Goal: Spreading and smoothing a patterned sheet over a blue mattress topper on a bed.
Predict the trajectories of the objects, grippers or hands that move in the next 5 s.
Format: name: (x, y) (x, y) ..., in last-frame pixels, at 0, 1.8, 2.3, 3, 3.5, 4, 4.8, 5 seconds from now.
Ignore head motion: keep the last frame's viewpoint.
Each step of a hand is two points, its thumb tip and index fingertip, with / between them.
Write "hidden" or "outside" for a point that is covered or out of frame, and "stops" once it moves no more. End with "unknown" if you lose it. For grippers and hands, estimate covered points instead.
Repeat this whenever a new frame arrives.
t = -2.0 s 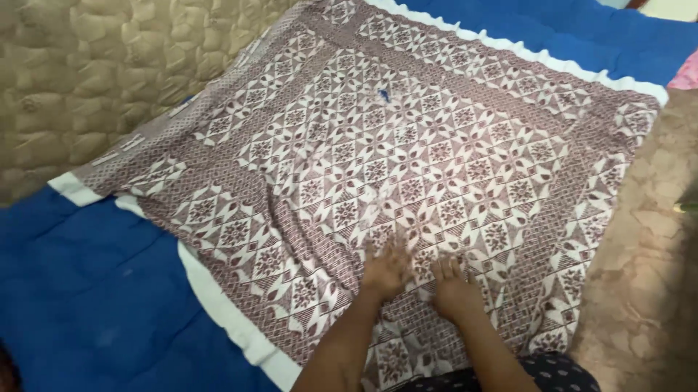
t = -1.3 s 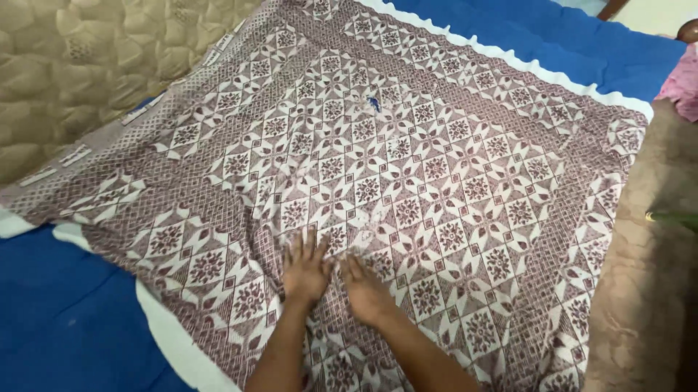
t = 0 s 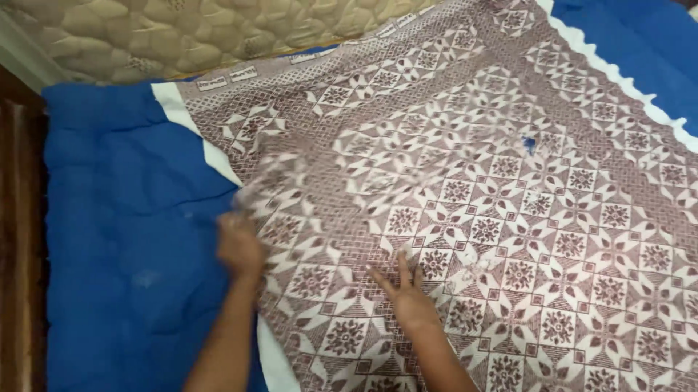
left hand: (261, 215)/(252, 219) (407, 296)/(401, 267) unknown
right hand: (424, 309)/(371, 269) outside/(498, 358) (539, 352)/(569, 301) (537, 371)/(511, 306) (520, 301)/(506, 238) (425, 309)/(408, 272) outside/(605, 311) outside

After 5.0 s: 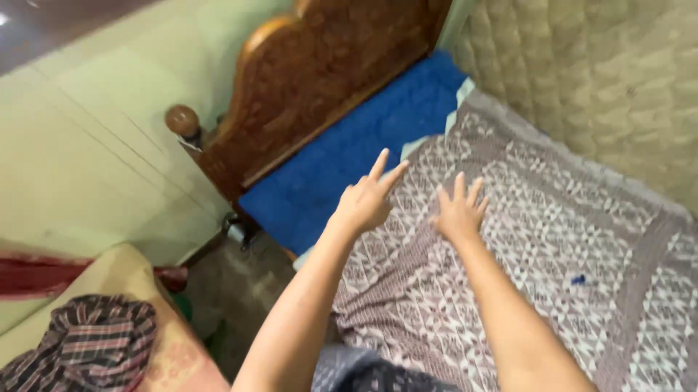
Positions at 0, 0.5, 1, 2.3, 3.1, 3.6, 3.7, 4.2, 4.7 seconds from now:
maroon and white patterned sheet: (523, 272) (523, 272) (523, 272) (387, 222) (394, 228) (395, 221) (393, 224) (399, 214) (409, 211)
left hand: (382, 212)/(404, 168) (312, 245)/(312, 206) (315, 272)/(307, 248) (311, 281)/(299, 288) (315, 275)/(304, 268) (301, 275)/(316, 259) (306, 271)/(312, 259) (309, 256)/(297, 256) (310, 264)/(297, 259)
right hand: (432, 222)/(441, 190) (362, 251)/(356, 215) (338, 243)/(317, 233) (325, 257)/(302, 265) (322, 249)/(315, 251) (312, 256)/(303, 258) (306, 262)/(299, 263) (321, 236)/(316, 222) (341, 244)/(333, 229)

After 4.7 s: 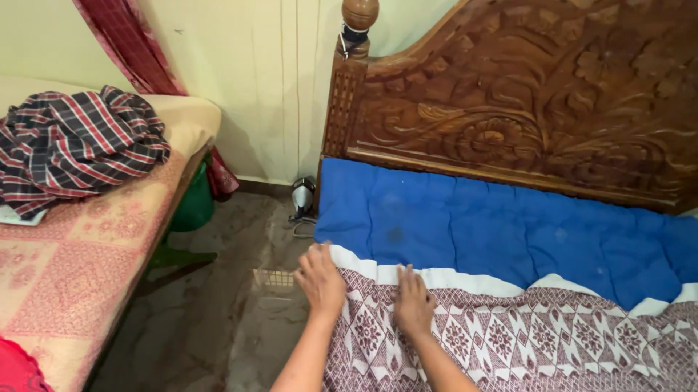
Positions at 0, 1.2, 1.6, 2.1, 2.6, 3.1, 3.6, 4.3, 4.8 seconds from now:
maroon and white patterned sheet: (513, 340) (485, 355) (464, 377) outside (522, 361) (532, 347) (562, 371) (574, 391) (580, 389)
left hand: (336, 271)/(330, 251) (300, 359)/(293, 328) outside/(277, 391) (321, 372)/(325, 366) (342, 307)/(329, 274) (396, 339)/(394, 311) (387, 285)/(389, 258) outside/(459, 362) outside/(470, 336)
right hand: (387, 292)/(395, 266) (340, 310)/(338, 295) outside (349, 387)/(340, 381) (408, 322)/(420, 289) (436, 321)/(443, 299) (439, 315)/(442, 298) (494, 305)/(489, 294) (514, 297)/(516, 292)

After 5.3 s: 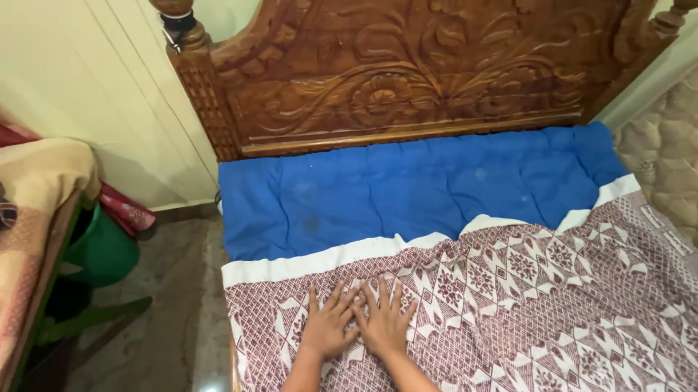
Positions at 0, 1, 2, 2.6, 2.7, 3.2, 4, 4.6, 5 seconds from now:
maroon and white patterned sheet: (480, 310) (423, 310) (450, 316) (573, 390) (566, 383) (556, 357) (548, 354) (526, 316) (527, 319)
left hand: (360, 324)/(362, 295) (355, 363)/(355, 324) (390, 364)/(381, 326) outside/(406, 345) (405, 388)/(404, 339) (427, 351)/(451, 325) (434, 347)/(461, 307) (428, 335)/(460, 300) (425, 333)/(463, 300)
right hand: (354, 305)/(365, 282) (350, 280)/(363, 252) (357, 278)/(366, 253) (440, 367)/(442, 335) (443, 350)/(445, 322) (495, 310)/(515, 299) (520, 291)/(526, 295) (469, 253)/(468, 233) (492, 246)/(501, 242)

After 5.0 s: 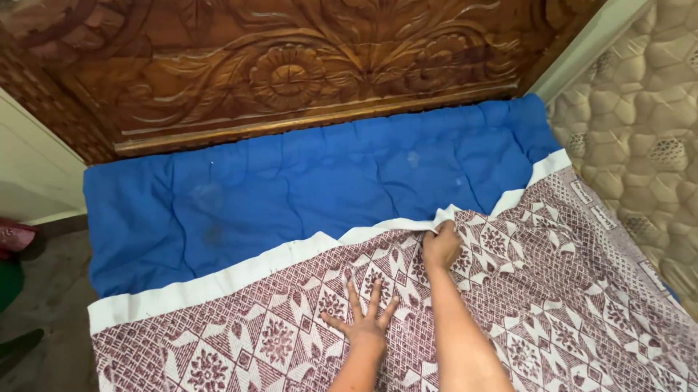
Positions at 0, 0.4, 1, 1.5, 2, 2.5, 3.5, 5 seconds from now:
maroon and white patterned sheet: (464, 310) (458, 309) (449, 306) (458, 308) (485, 324) (491, 308) (463, 298) (440, 296)
left hand: (357, 341)/(399, 298) (366, 347)/(393, 307) (380, 340)/(389, 307) (364, 355)/(400, 299) (384, 323)/(383, 290) (410, 270)/(395, 252) (389, 331)/(401, 308) (315, 263)/(316, 251)
right hand: (431, 232)/(440, 227) (376, 266)/(358, 261) (350, 240)/(340, 226) (389, 246)/(406, 222) (399, 300)/(417, 272) (410, 293)/(422, 261) (406, 293)/(424, 263) (324, 290)/(345, 253)

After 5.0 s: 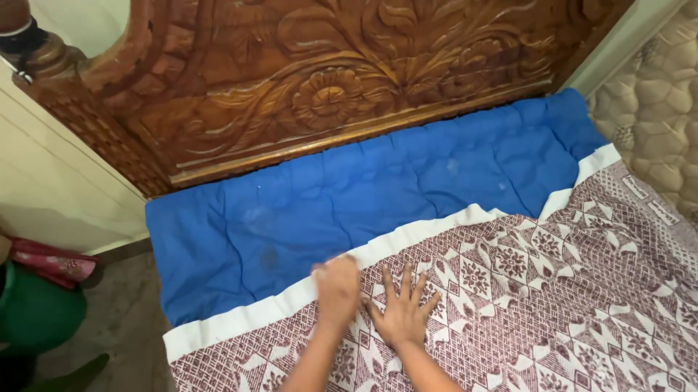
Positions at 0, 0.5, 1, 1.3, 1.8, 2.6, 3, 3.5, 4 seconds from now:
maroon and white patterned sheet: (491, 305) (489, 308) (459, 310) (448, 309) (432, 315) (396, 335) (400, 325) (382, 321) (370, 325)
left hand: (359, 278)/(358, 266) (384, 287)/(378, 256) (347, 316)/(338, 281) (356, 377)/(356, 333) (313, 380)/(320, 344) (261, 371)/(262, 324) (218, 327)/(198, 303) (190, 332)/(176, 330) (205, 326)/(166, 341)
right hand: (370, 305)/(387, 265) (369, 299)/(388, 267) (367, 297)/(386, 265) (364, 296)/(385, 264) (367, 292)/(385, 262) (248, 351)/(263, 310) (234, 355)/(238, 316) (226, 342)/(245, 298) (234, 329)/(248, 289)

